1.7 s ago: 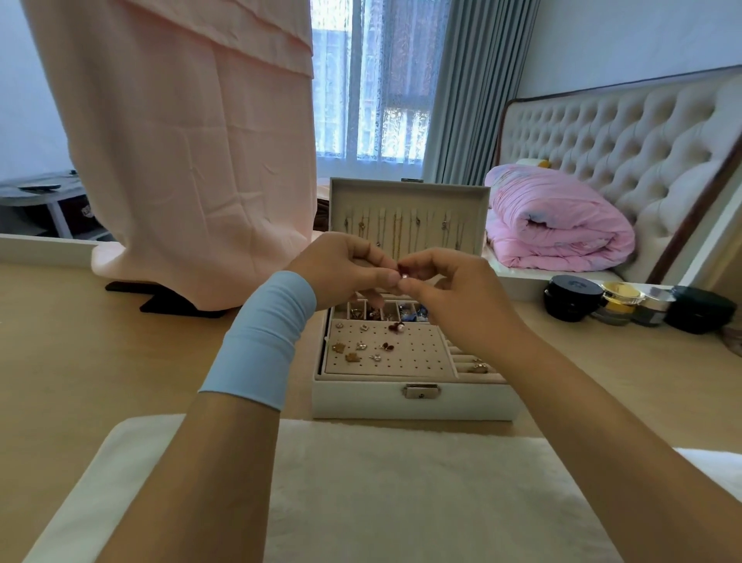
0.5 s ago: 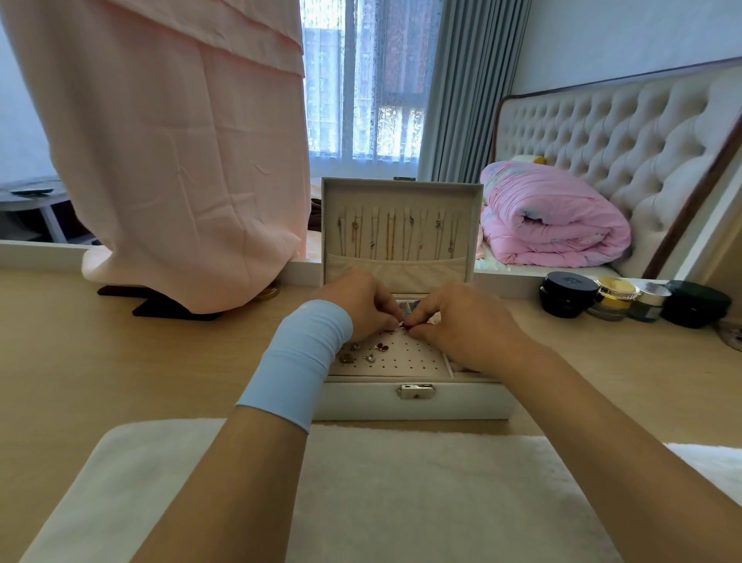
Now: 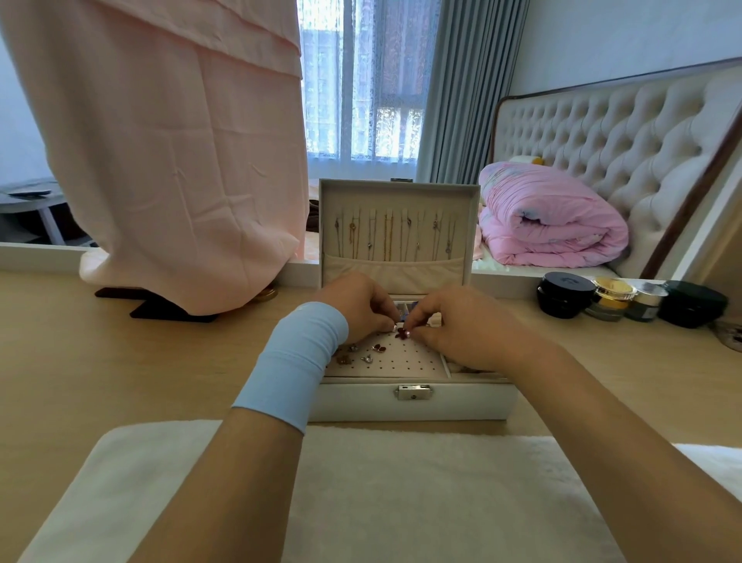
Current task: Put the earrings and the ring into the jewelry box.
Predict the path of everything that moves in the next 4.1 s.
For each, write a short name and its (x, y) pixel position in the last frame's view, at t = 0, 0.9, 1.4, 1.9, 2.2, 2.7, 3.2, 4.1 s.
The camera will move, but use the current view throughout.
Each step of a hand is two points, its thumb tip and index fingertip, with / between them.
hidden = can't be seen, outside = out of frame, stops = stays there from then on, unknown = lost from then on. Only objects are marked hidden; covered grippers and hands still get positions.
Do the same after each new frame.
small dark red stud earring: hidden (542, 381) (484, 311) hidden hidden hidden (354, 291) (329, 278)
small silver stud earring: hidden hidden (551, 385) (551, 385) (516, 359) (450, 308) (397, 319) (331, 332)
left hand: (393, 321)/(402, 316) (475, 314)/(480, 309) (493, 323)/(496, 304) (468, 322)/(469, 316) (466, 319)/(466, 313) (442, 311)/(444, 308) (348, 287)/(359, 285) (328, 278)/(333, 269)
right hand: (409, 328)/(401, 329) (534, 370)/(544, 362) (491, 319)/(490, 303) (533, 374)/(543, 360) (549, 389)/(546, 379) (454, 320)/(448, 314) (400, 316)/(392, 314) (332, 323)/(338, 329)

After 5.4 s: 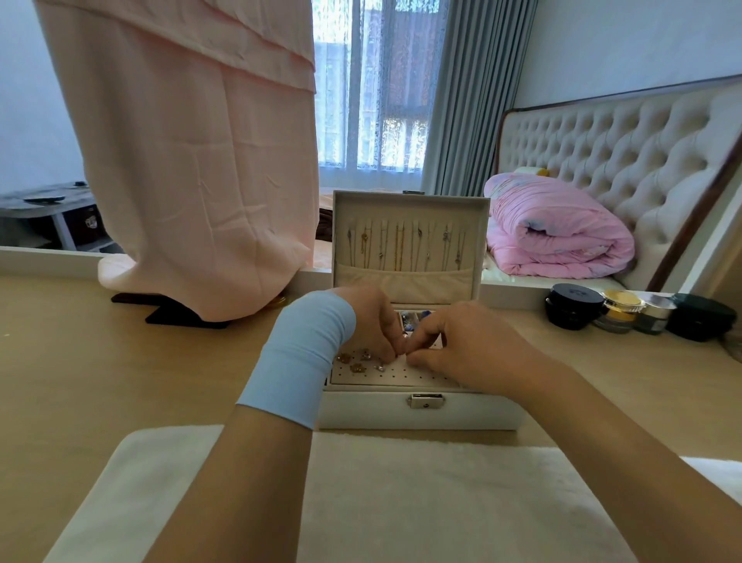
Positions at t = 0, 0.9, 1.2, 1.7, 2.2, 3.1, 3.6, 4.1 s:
small dark red stud earring: (402, 352) (405, 368) stops
small silver stud earring: (564, 402) (564, 402) (564, 402) (562, 408) (497, 310) (409, 274) (382, 288) (377, 334)
left hand: (397, 355)/(405, 347) (393, 349)/(395, 347) (412, 338)/(418, 337) (498, 360)/(495, 357) (476, 321)/(481, 309) (412, 267)/(405, 269) (378, 265)/(380, 286) (369, 330)/(375, 329)
right hand: (406, 356)/(404, 353) (405, 352)/(402, 359) (440, 324)/(429, 330) (556, 408)/(559, 396) (491, 315)/(494, 303) (406, 277)/(403, 265) (382, 288)/(384, 288) (377, 327)/(382, 332)

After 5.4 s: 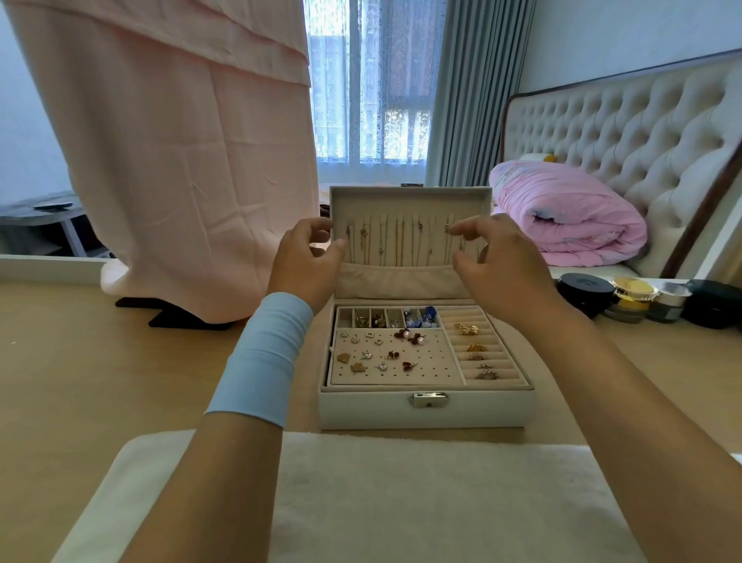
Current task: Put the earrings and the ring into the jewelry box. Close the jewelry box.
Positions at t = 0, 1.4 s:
white jewelry box with hinged lid: (415, 325) (428, 362)
left hand: (339, 235)/(333, 217) (361, 384)/(365, 341)
right hand: (457, 249)/(447, 226) (507, 387)/(495, 335)

